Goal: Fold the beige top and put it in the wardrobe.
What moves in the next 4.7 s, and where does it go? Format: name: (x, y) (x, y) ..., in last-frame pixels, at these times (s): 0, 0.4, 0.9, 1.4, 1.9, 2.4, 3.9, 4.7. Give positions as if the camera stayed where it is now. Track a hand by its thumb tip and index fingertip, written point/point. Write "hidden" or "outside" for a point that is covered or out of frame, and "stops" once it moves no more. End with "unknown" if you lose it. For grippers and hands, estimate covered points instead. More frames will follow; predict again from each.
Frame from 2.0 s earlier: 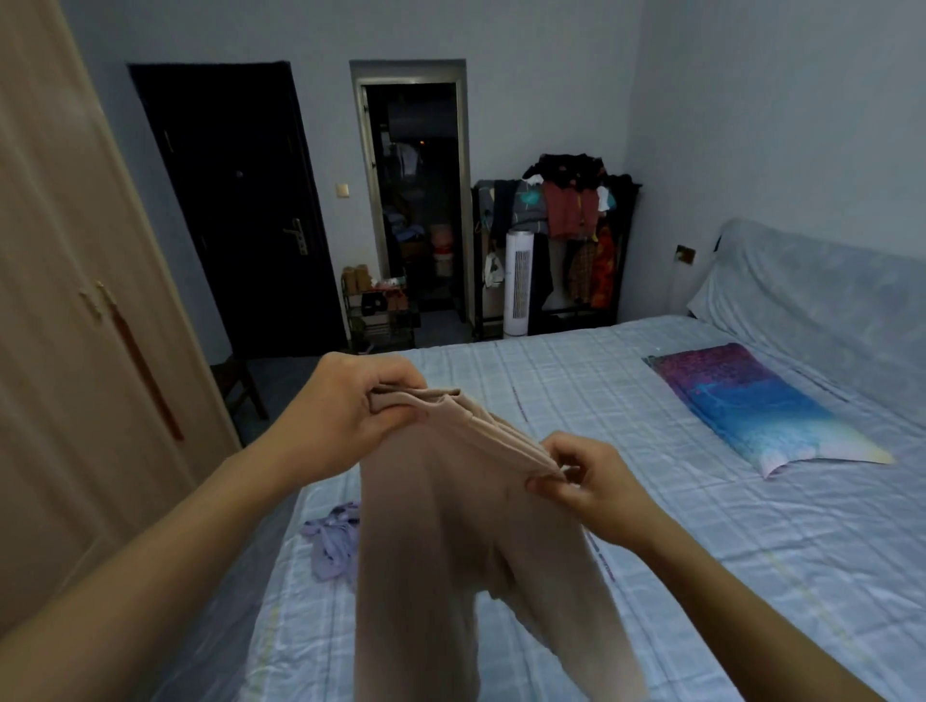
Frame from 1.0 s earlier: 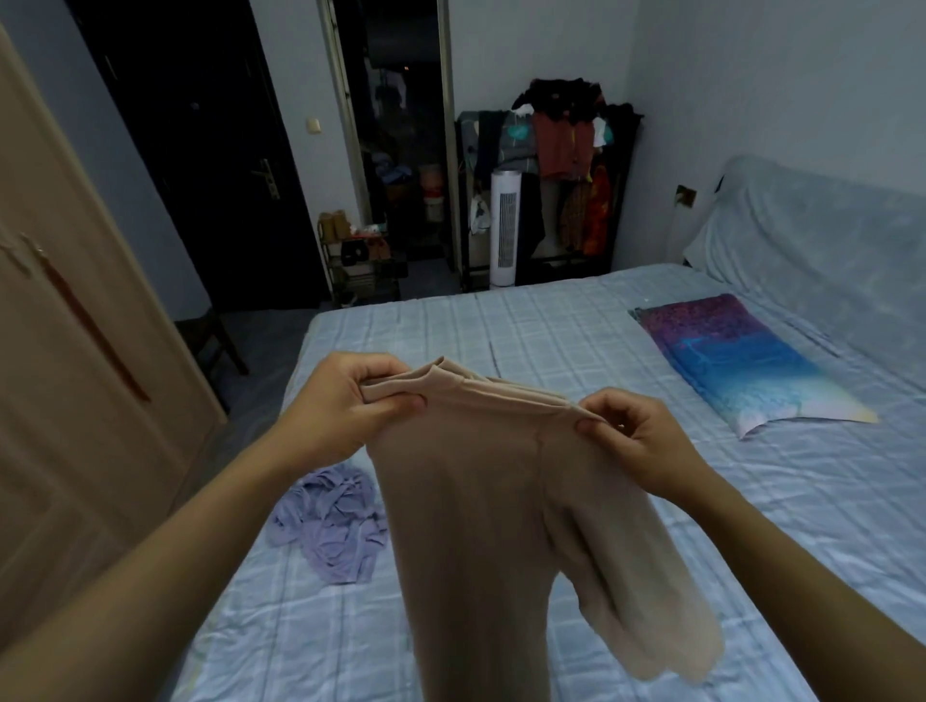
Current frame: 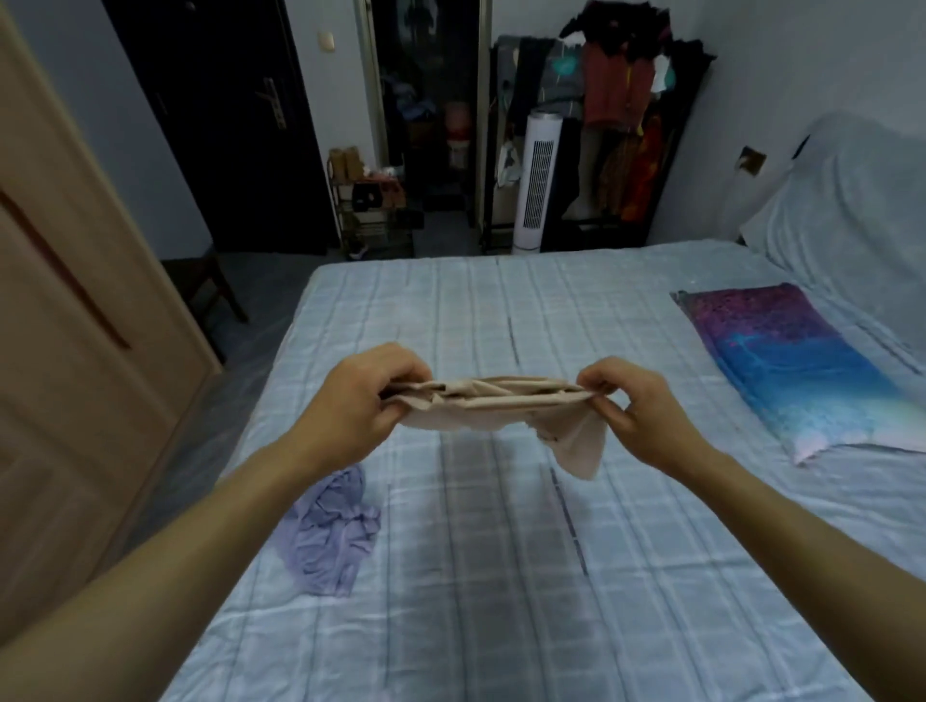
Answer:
beige top: (503, 410) (492, 654) outside outside (475, 673) (484, 626) (504, 644) (512, 626)
left hand: (410, 397)/(423, 388) outside outside outside (451, 618)/(450, 580) (474, 565)/(470, 529) (541, 572)/(541, 552) (608, 614)/(612, 581)
right hand: (594, 397)/(580, 387) outside outside outside (478, 594)/(491, 571) (502, 529)/(502, 509) (594, 577)/(608, 561) (666, 604)/(663, 606)

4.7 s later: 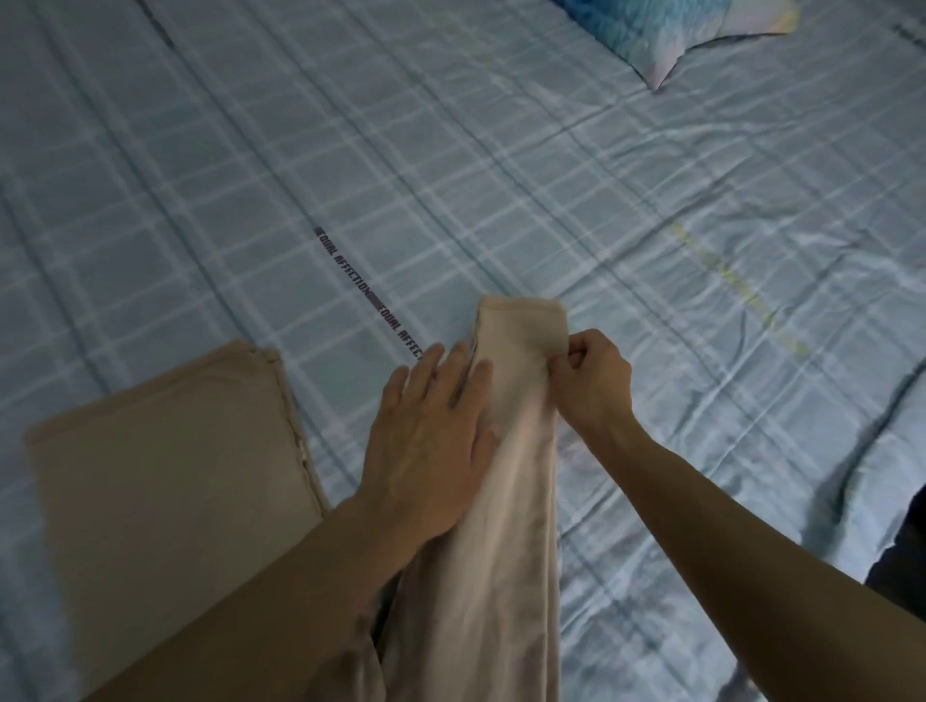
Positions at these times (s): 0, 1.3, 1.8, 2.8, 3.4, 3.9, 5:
beige top: (333, 536) (216, 629) (206, 614) outside outside outside outside
left hand: (490, 422)/(480, 363) (229, 321)/(276, 321) (101, 490)/(45, 422) outside/(229, 666) outside outside outside
right hand: (564, 351)/(561, 356) (267, 357)/(261, 356) (155, 612)/(157, 519) outside outside outside outside

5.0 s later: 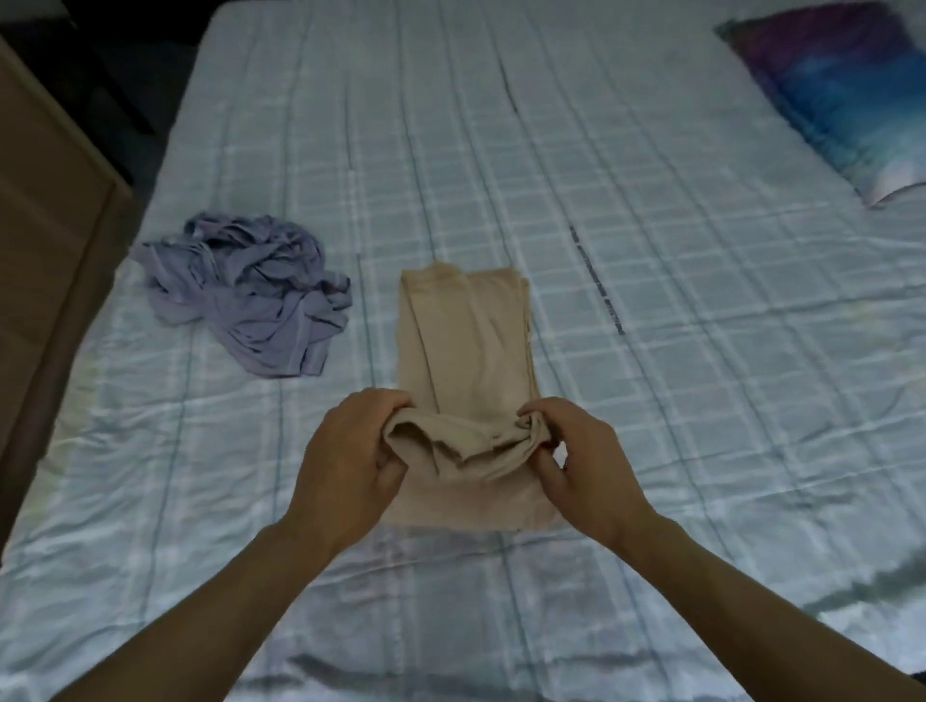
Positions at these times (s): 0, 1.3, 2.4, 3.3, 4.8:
beige top: (466, 405) (469, 359) (462, 343) (462, 361) (466, 384)
left hand: (397, 452)/(414, 417) (471, 319)/(462, 286) (465, 424)/(463, 378) (407, 457)/(435, 437) (462, 388)/(453, 349)
right hand: (536, 443)/(520, 421) (473, 355)/(480, 313) (474, 419)/(476, 374) (506, 446)/(486, 412) (471, 383)/(475, 344)

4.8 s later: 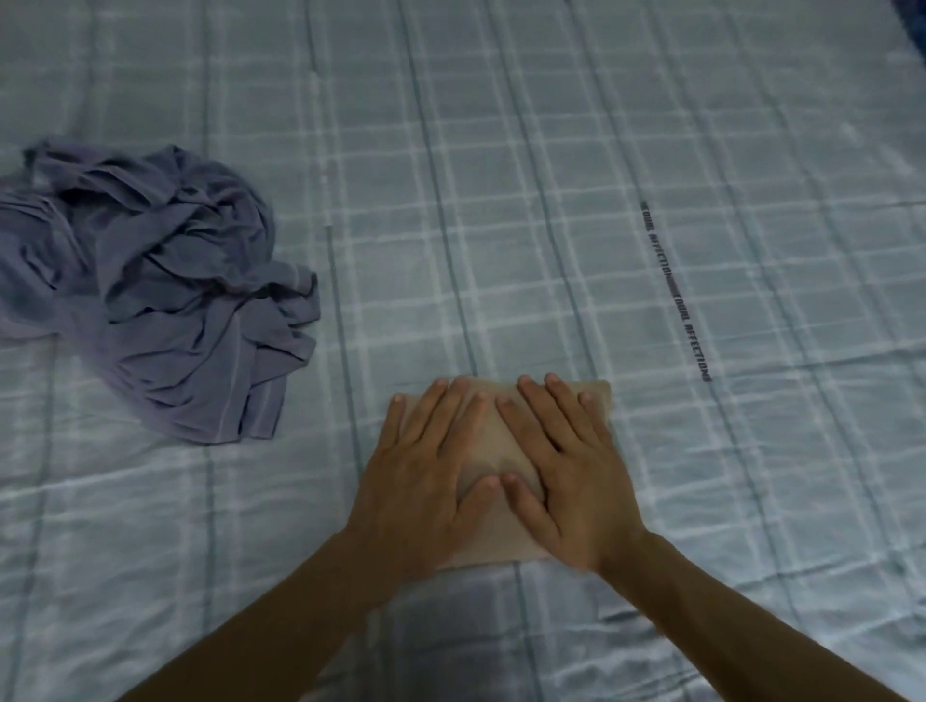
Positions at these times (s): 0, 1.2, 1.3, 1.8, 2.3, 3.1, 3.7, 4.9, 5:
beige top: (496, 466) (508, 512) (514, 618) hidden hidden hidden hidden hidden hidden
left hand: (491, 472)/(475, 400) (458, 550)/(495, 494) (426, 660)/(485, 547) unknown
right hand: (506, 469)/(510, 400) (572, 525)/(530, 478) (592, 574)/(530, 510) unknown

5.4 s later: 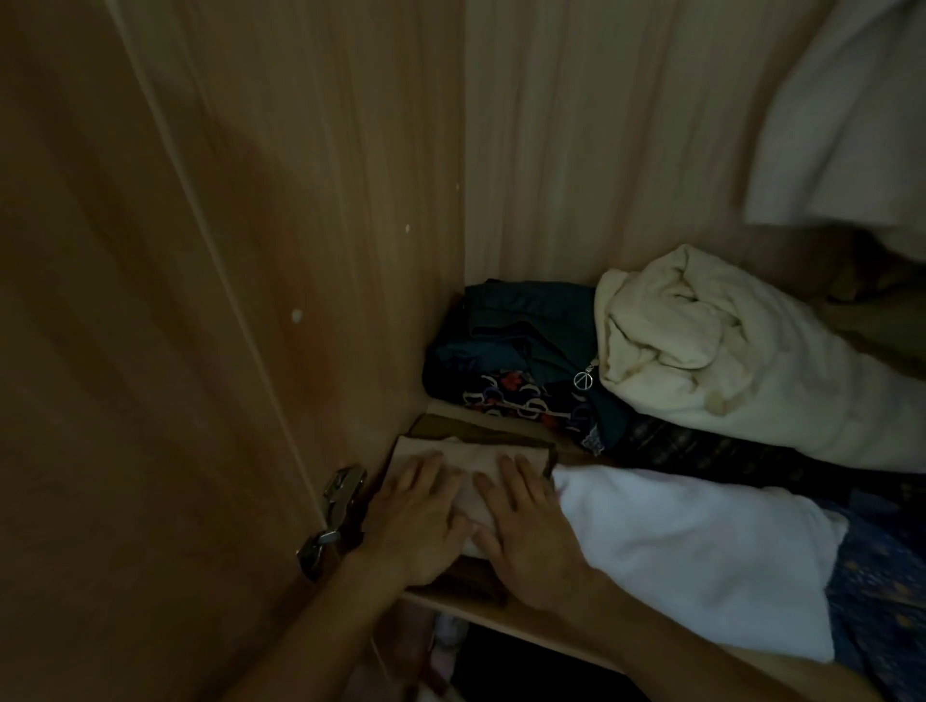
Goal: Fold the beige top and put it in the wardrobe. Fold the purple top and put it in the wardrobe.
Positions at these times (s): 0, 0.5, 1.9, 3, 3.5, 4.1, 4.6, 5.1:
beige top: (466, 489) (456, 506) outside hidden hidden hidden hidden hidden
right hand: (474, 524)/(482, 488) (482, 547)/(495, 479) unknown

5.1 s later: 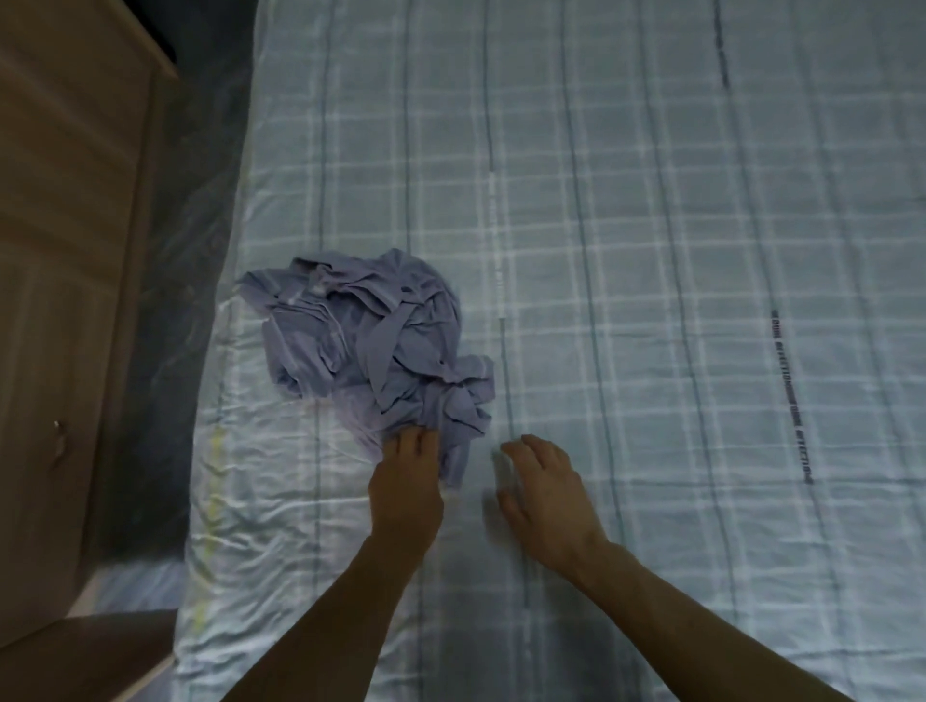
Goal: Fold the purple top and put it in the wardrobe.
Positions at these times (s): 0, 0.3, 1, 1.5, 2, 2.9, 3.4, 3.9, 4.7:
purple top: (379, 355) (380, 358) (333, 423) outside hidden hidden hidden outside (667, 583)
left hand: (425, 487)/(432, 448) (407, 451)/(409, 456) (398, 636)/(423, 668) unknown
right hand: (502, 489)/(506, 445) (491, 478)/(493, 429) (445, 567)/(445, 536) unknown

